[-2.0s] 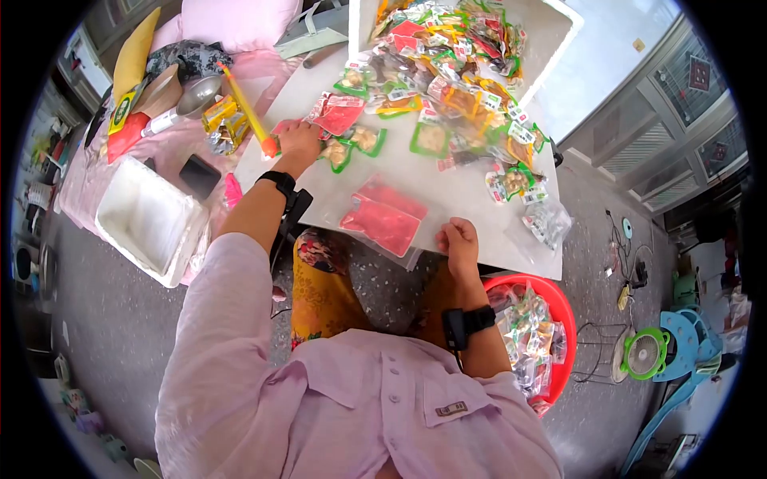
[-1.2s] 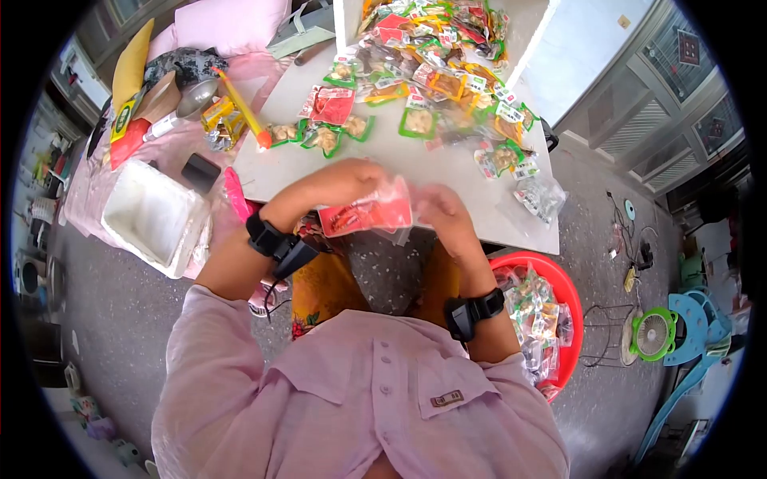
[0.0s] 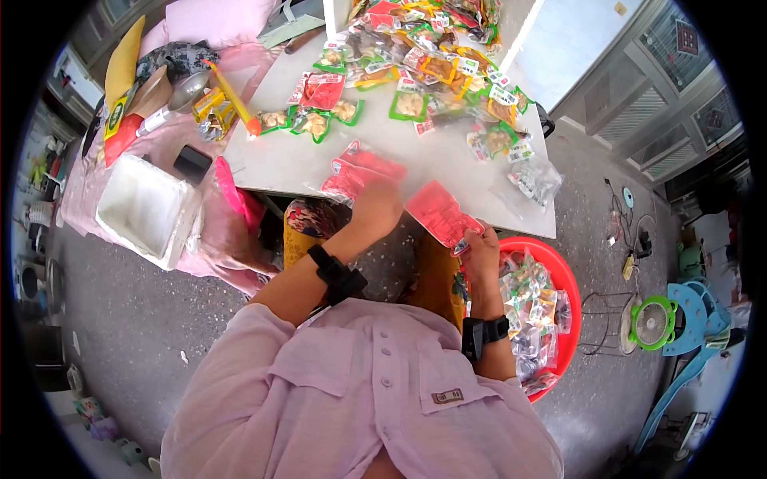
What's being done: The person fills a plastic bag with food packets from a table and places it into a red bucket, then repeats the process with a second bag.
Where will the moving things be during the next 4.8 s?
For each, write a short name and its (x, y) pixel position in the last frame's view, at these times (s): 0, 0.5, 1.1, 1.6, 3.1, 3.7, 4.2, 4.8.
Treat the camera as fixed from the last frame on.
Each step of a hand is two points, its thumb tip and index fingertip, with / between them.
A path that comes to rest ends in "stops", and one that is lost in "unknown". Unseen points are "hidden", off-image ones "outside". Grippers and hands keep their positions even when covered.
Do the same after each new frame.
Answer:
clear plastic zip bag: (362, 178) (362, 178) (366, 180) (367, 181) (395, 206) (554, 279) (520, 320) (572, 338)
red food packet: (443, 217) (428, 207) (384, 184) (378, 178) (396, 219) (549, 282) (516, 319) (565, 337)
left hand: (396, 201)/(394, 194) (397, 200)/(395, 199) (400, 213)/(397, 208) (395, 223)/(396, 215) (389, 170)/(395, 167) (321, 220)/(322, 216) (317, 232)/(318, 225) (315, 232)/(316, 224)
right hand: (468, 231)/(468, 220) (451, 211)/(448, 201) (416, 199)/(413, 203) (410, 194)/(407, 193) (438, 198)/(440, 188) (578, 282)/(578, 284) (537, 324)/(534, 328) (584, 341)/(580, 343)

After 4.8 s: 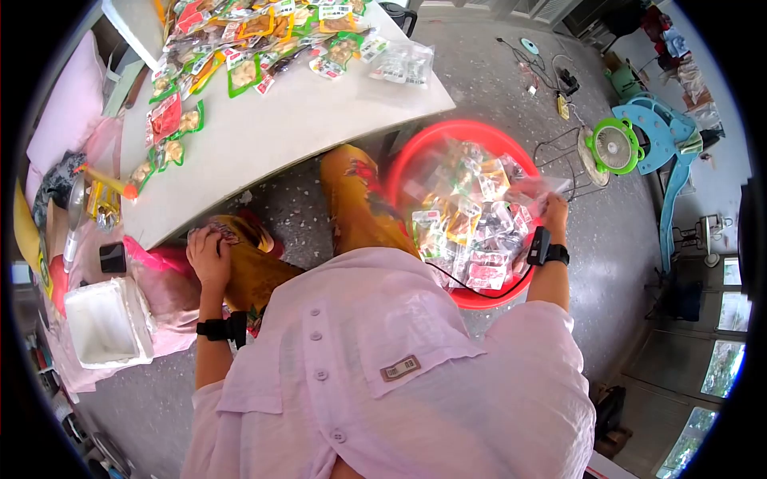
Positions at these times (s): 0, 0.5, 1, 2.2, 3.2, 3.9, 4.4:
clear plastic zip bag: (535, 195) (547, 204) hidden hidden hidden hidden hidden
clear plastic zip bag: hidden hidden hidden hidden (222, 163) (212, 175) (238, 148)
shiny clear plastic bag: hidden hidden hidden hidden (155, 253) (157, 257) (176, 261)
left hand: (221, 242)/(218, 235) (223, 240)/(219, 234) (189, 255)/(179, 247) (124, 329)/(123, 328) (192, 184)/(192, 185) (180, 196)/(159, 191) (169, 225)/(166, 224)
right hand: (549, 192)/(546, 196) (565, 212)/(568, 214) (545, 198)/(545, 196) (343, 156)/(341, 151) (262, 152)/(261, 145) (248, 146)/(249, 150) (262, 129)/(263, 132)

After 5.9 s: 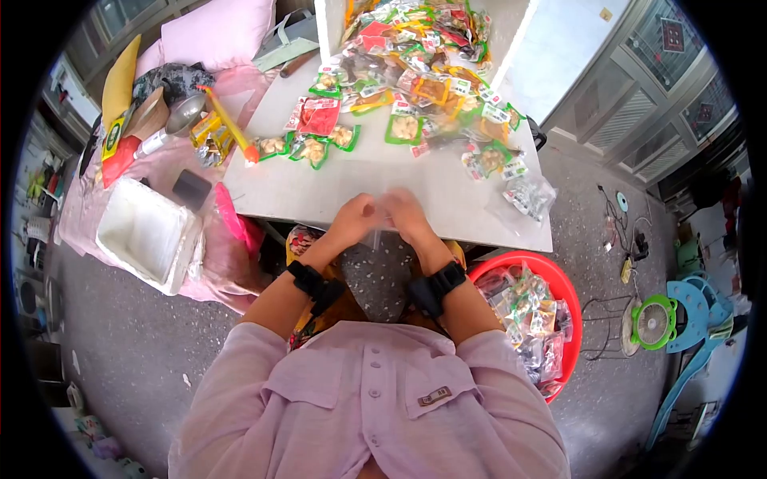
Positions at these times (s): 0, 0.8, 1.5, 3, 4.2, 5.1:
clear plastic zip bag: (383, 212) (392, 198) (392, 184) (377, 196) (378, 196) (362, 195)
green-edged food packet: (488, 162) (488, 162) (488, 159) (425, 197) (435, 207) (423, 221)
left hand: (379, 214)/(373, 208) (382, 205)/(374, 182) (384, 208)/(381, 202) (390, 209)/(385, 210) (386, 210)/(383, 211) (415, 211)/(418, 203)
right hand: (385, 196)/(381, 200) (390, 189)/(388, 191) (500, 156)/(523, 158) (447, 196)/(449, 194) (458, 195)/(457, 193) (449, 207)/(448, 199)

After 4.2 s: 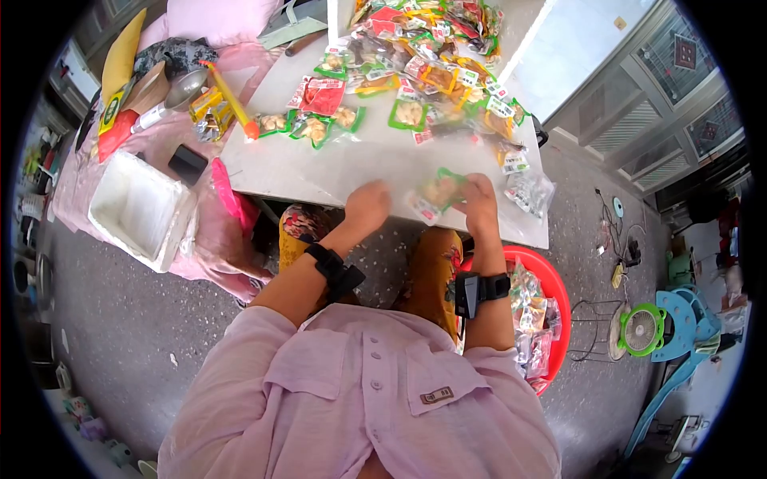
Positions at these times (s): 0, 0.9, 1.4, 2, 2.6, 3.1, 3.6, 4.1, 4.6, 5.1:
clear plastic zip bag: (379, 180) (364, 177) (365, 179) (369, 175) (367, 173) (371, 174) (357, 165) (358, 164) (368, 171) (370, 172)
green-edged food packet: (436, 194) (423, 207) (449, 194) (421, 190) (412, 195) (391, 190) (376, 175) (365, 157) (372, 158) (372, 158)
left hand: (386, 194)/(382, 194) (416, 196)/(419, 189) (409, 196)/(394, 177) (388, 185)/(384, 186) (383, 193)/(387, 189) (390, 204)/(390, 200) (393, 208)/(394, 205) (387, 190)/(386, 185) (320, 135)/(312, 124) (325, 130)/(317, 122)
right hand: (461, 184)/(460, 181) (451, 195)/(450, 187) (459, 198)/(456, 191) (431, 194)/(428, 187) (423, 189)/(417, 181) (407, 194)/(401, 189) (401, 190)/(396, 189) (402, 185)/(401, 181) (414, 189)/(414, 186) (412, 189)/(412, 186)

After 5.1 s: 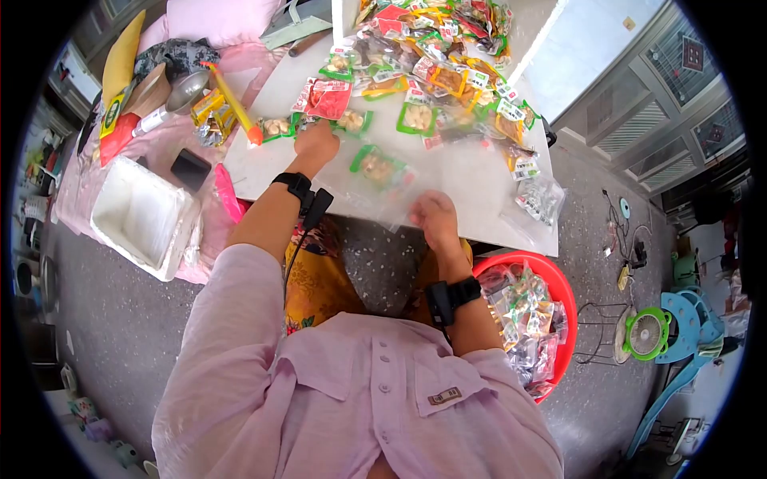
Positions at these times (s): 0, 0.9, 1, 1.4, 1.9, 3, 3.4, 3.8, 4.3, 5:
clear plastic zip bag: (379, 181) (370, 166) (370, 166) (374, 182) (370, 179) (369, 191) (372, 189) (374, 195) stops
green-edged food packet: (382, 169) (382, 169) (382, 169) (382, 169) (382, 169) (362, 159) stops
green-edged food packet: (312, 125) (385, 208) (402, 223) (463, 222) (439, 217) (380, 205) (374, 202) stops
green-edged food packet: (274, 127) (274, 127) (274, 127) (274, 127) (274, 127) (274, 127) (280, 123) (292, 125) (349, 184) (447, 248)
left hand: (331, 136)/(323, 127) (358, 179)/(369, 172) (379, 191)/(389, 184) (409, 219)/(403, 206) (399, 204)/(396, 201) (372, 191)/(369, 179) (287, 132)/(286, 118) (291, 129)/(290, 124) (345, 162)/(358, 156) (337, 317)/(335, 314)
right hand: (422, 199)/(422, 195) (419, 204)/(410, 190) (424, 214)/(414, 200) (476, 224)/(472, 212) (447, 213)/(441, 201) (410, 198)/(408, 199) (416, 200)/(413, 197) (424, 199)/(423, 195) (440, 189)/(441, 180) (466, 246)/(463, 242)

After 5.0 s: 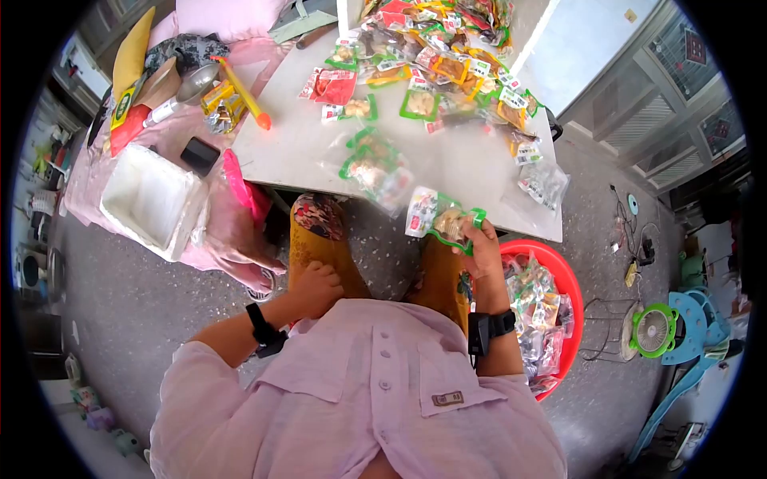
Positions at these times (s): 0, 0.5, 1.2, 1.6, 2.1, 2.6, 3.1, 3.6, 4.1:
clear plastic zip bag: (373, 171) (373, 171) (374, 163) (374, 162) (374, 163) (372, 160) (366, 159) (354, 164) (348, 169)
green-edged food packet: (445, 220) (456, 208) (455, 202) (436, 200) (408, 170) (385, 163) (369, 156) (361, 156) (350, 156)
left hand: (338, 295)/(336, 292) (347, 315)/(345, 311) (393, 190)/(387, 184) (398, 189)/(391, 189) (393, 191)/(392, 190) (394, 197)/(393, 195) (385, 197)/(390, 189) (386, 194)/(393, 184) (383, 221)/(385, 203)
right hand: (465, 222)/(463, 219) (475, 214)/(473, 211) (469, 208)/(468, 206) (457, 203)/(453, 202) (425, 180)/(423, 176) (408, 181)/(404, 179) (392, 173)/(382, 164) (383, 174)/(371, 170) (375, 168)/(369, 165)

